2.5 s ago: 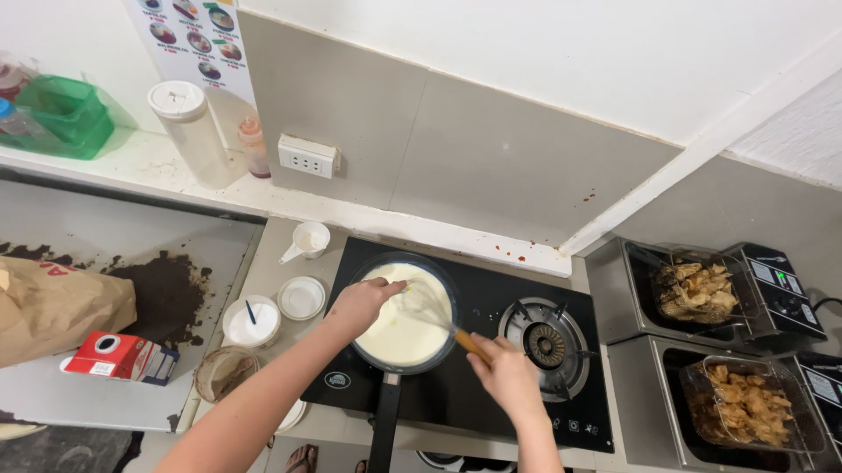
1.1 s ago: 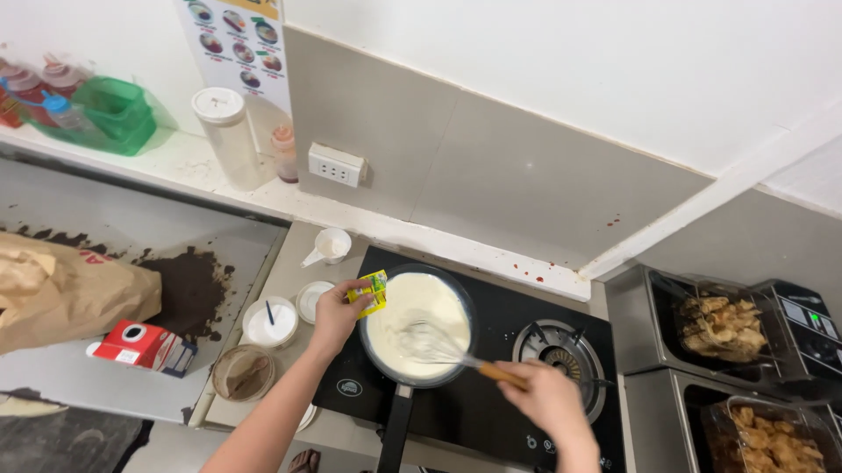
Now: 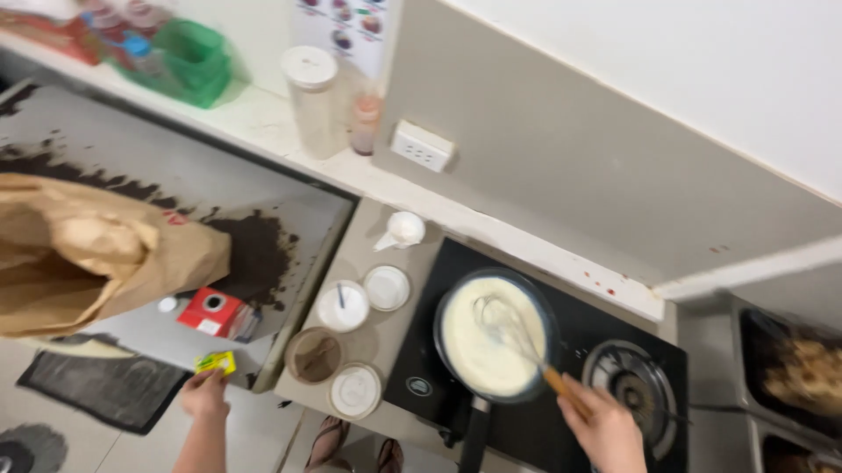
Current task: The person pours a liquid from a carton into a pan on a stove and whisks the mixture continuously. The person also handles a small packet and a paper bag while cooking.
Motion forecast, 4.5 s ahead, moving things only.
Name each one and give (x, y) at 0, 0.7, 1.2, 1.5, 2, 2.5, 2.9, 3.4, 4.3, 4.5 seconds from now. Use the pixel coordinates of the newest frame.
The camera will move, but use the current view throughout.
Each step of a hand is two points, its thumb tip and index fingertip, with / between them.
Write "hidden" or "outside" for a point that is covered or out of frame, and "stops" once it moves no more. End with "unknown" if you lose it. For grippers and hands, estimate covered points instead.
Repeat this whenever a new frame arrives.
wire whisk with wooden handle: (535, 360) (534, 386) (536, 379) (528, 368) (548, 374) (574, 385) (577, 395) (543, 369) (533, 364) (558, 375)
left hand: (221, 363)/(207, 369) (232, 377)/(230, 363) (339, 319)/(329, 320) (337, 321)/(330, 315) (320, 317)/(324, 318) (445, 314)/(445, 318) (498, 313)/(499, 314) (476, 330)/(508, 309) (324, 322)/(326, 314) (319, 316)/(325, 311)
right hand: (571, 407)/(574, 381) (579, 439)/(581, 407) (575, 431)/(579, 405) (560, 418)/(565, 392) (575, 419)/(579, 394) (605, 435)/(607, 413) (605, 444)/(610, 419) (571, 418)/(576, 393) (561, 410)/(564, 384) (586, 422)/(587, 397)

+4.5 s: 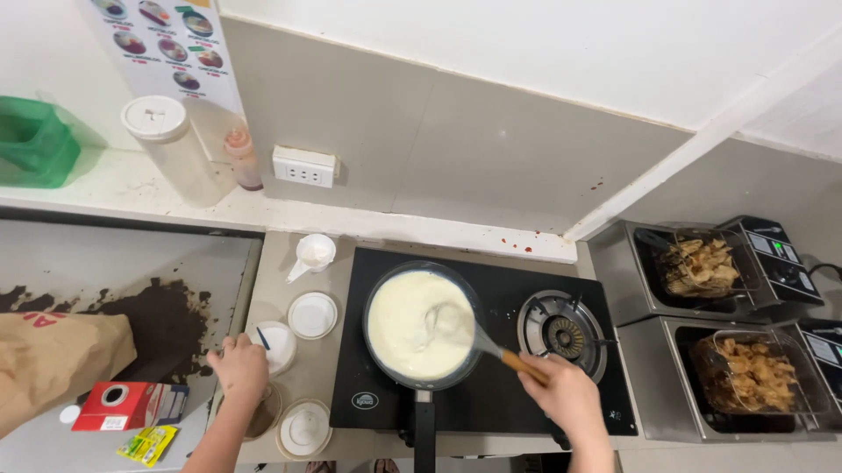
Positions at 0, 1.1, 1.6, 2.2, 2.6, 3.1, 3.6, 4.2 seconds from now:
wire whisk with wooden handle: (484, 344) (491, 367) (473, 350) (471, 343) (482, 355) (486, 355) (485, 356) (504, 362)
left hand: (249, 364)/(257, 357) (396, 324)/(407, 321) (392, 323)/(416, 309) (241, 401)/(236, 402) (263, 411)/(274, 413) (253, 416)/(263, 422) (259, 396)/(261, 408) (407, 311)/(407, 319)
right hand: (518, 379)/(514, 356) (529, 395)/(526, 371) (507, 385)/(507, 360) (507, 377)/(505, 353) (525, 388)/(520, 365) (518, 391)/(519, 367) (521, 390)/(521, 366) (537, 402)/(537, 378)

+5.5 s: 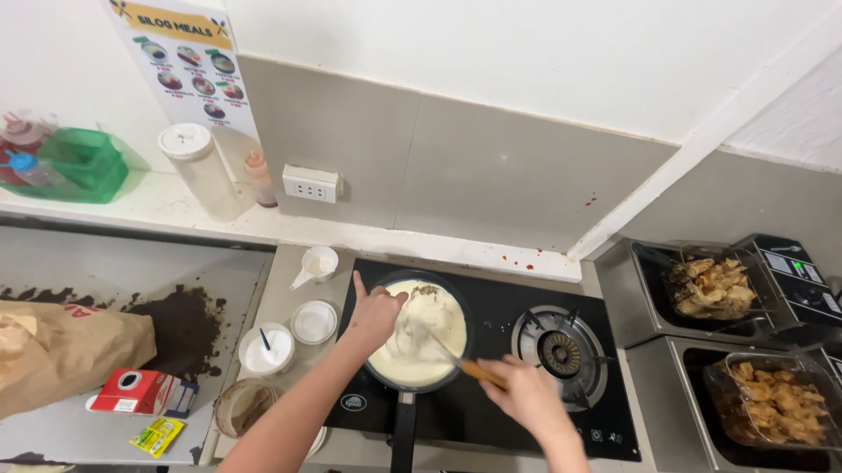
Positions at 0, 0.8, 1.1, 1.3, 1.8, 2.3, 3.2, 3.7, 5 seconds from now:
wire whisk with wooden handle: (450, 356) (447, 337) (448, 333) (463, 320) (457, 348) (448, 353) (449, 372) (470, 315) (434, 348)
left hand: (380, 315)/(403, 299) (378, 318)/(381, 289) (357, 361)/(337, 328) (342, 393)/(309, 366) (340, 420)/(303, 404) (319, 420)/(288, 406) (302, 414)/(275, 399) (305, 415)/(277, 398) (348, 422)/(318, 407)
right hand: (488, 379)/(482, 355) (482, 360)/(474, 341) (483, 359)/(476, 337) (493, 351)/(484, 331) (490, 365)/(482, 345) (487, 372)/(476, 349) (488, 389)/(478, 368) (502, 339)/(499, 320) (474, 372)/(463, 350)

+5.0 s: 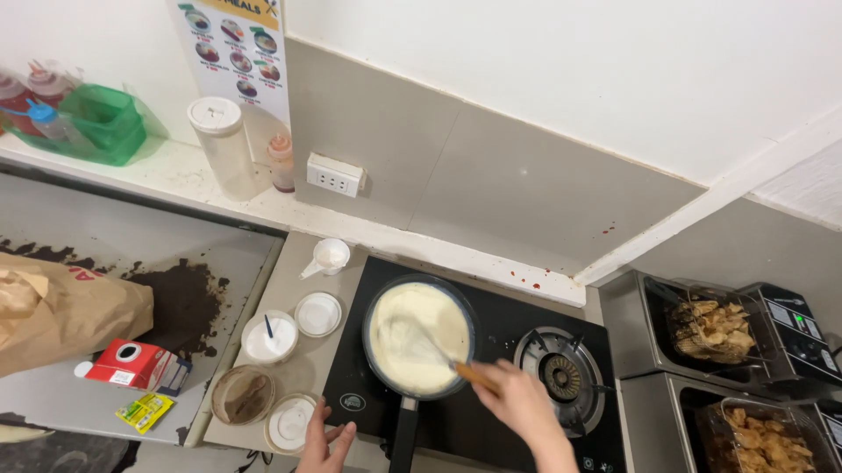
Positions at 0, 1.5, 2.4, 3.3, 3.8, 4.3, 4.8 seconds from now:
wire whisk with wooden handle: (445, 357) (467, 343) (468, 340) (472, 333) (473, 355) (471, 319) (461, 379)
left hand: (348, 420)/(317, 401) (331, 422)/(302, 401) (345, 427)/(315, 409) (320, 425)/(299, 409) (317, 426)/(300, 409) stops
right hand: (483, 386)/(474, 363) (502, 378)/(496, 355) (501, 376)/(497, 353) (502, 367)/(498, 347) (506, 378)/(501, 357) (501, 349)/(500, 332) (501, 400)/(491, 380)

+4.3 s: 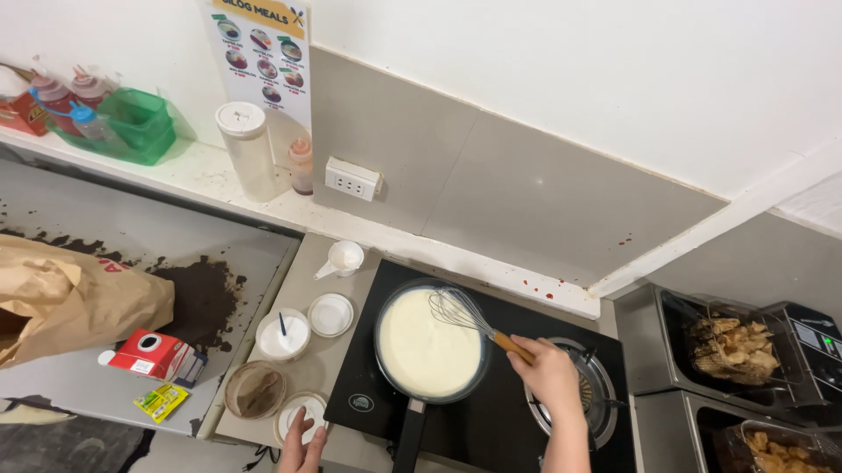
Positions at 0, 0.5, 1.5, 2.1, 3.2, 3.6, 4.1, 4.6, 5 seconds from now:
wire whisk with wooden handle: (482, 326) (471, 385) (493, 367) (479, 378) (483, 350) (466, 375) (504, 332) (452, 362) (485, 343)
right hand: (511, 357)/(511, 340) (510, 408)/(501, 387) (526, 393)/(519, 372) (512, 400)/(505, 376) (514, 391)/(510, 366) (506, 403)/(496, 377) (540, 349)/(532, 333) (493, 386)/(476, 363) (513, 376)/(511, 355)

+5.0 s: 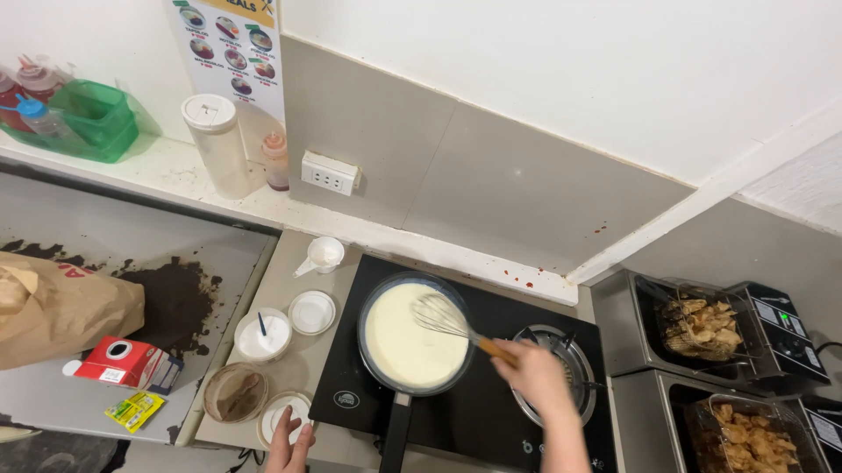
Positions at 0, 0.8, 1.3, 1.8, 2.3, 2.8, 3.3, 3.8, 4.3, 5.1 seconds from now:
wire whisk with wooden handle: (470, 334) (453, 355) (479, 345) (461, 370) (465, 352) (483, 348) (471, 377) (465, 339) (466, 361) (445, 333)
left hand: (305, 426)/(289, 409) (313, 424)/(299, 406) (317, 423)/(303, 408) (313, 424)/(298, 407) (310, 418)/(295, 407) (313, 423)/(299, 404) (328, 416)/(314, 405) (323, 421)/(310, 408) (314, 421)/(302, 406) (312, 417)/(301, 406)
right hand: (497, 365)/(495, 344) (487, 386)/(483, 360) (506, 381)/(500, 359) (492, 394)/(486, 369) (497, 388)/(492, 363) (508, 390)/(503, 368) (506, 400)/(500, 376) (494, 372)/(491, 351) (493, 384)/(489, 362) (474, 365)/(468, 343)

